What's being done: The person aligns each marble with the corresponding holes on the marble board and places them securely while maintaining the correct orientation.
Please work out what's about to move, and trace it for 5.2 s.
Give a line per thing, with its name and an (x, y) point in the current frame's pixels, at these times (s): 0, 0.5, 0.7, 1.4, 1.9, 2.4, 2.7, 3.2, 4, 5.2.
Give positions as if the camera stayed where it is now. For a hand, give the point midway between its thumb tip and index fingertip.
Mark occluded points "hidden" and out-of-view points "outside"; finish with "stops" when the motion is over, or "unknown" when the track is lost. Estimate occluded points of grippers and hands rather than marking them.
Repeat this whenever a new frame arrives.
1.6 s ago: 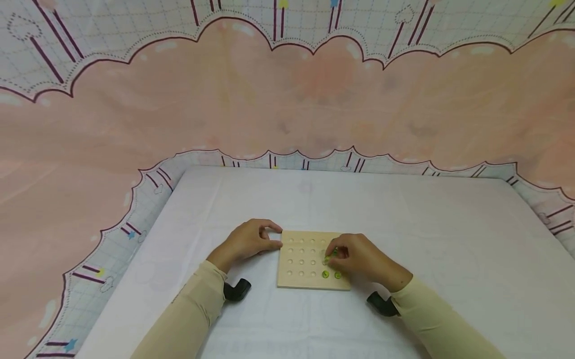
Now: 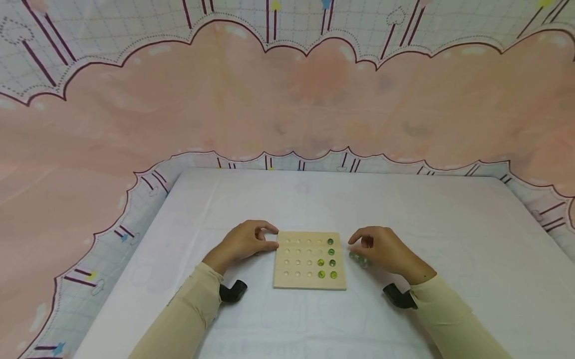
green glass marble: (352, 255) (352, 255) (352, 254) (351, 250) (338, 245) (325, 249) stops
right hand: (344, 248) (346, 253) (347, 254) (345, 252) (333, 247) (319, 249) (316, 251) (314, 253) (345, 250) (365, 264)

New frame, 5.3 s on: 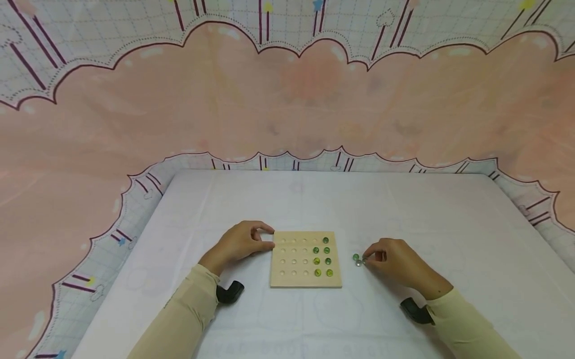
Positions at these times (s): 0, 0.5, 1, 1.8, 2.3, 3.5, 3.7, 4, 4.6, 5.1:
green glass marble: (364, 259) (363, 258) (360, 251) (323, 238) (316, 240) stops
right hand: (360, 262) (359, 260) (355, 254) (318, 240) (310, 241) (331, 246) (340, 249) (349, 254) stops

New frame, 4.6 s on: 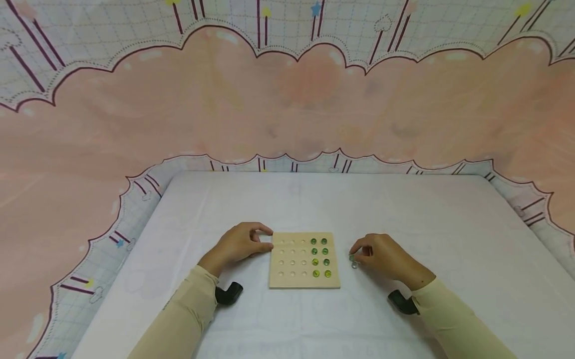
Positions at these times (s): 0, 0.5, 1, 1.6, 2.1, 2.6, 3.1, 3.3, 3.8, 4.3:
green glass marble: (352, 256) (350, 255) (337, 252) (311, 261) (304, 269) stops
right hand: (348, 257) (345, 256) (332, 253) (308, 263) (299, 271) (298, 274) (319, 266) (330, 263) (345, 266) (347, 266)

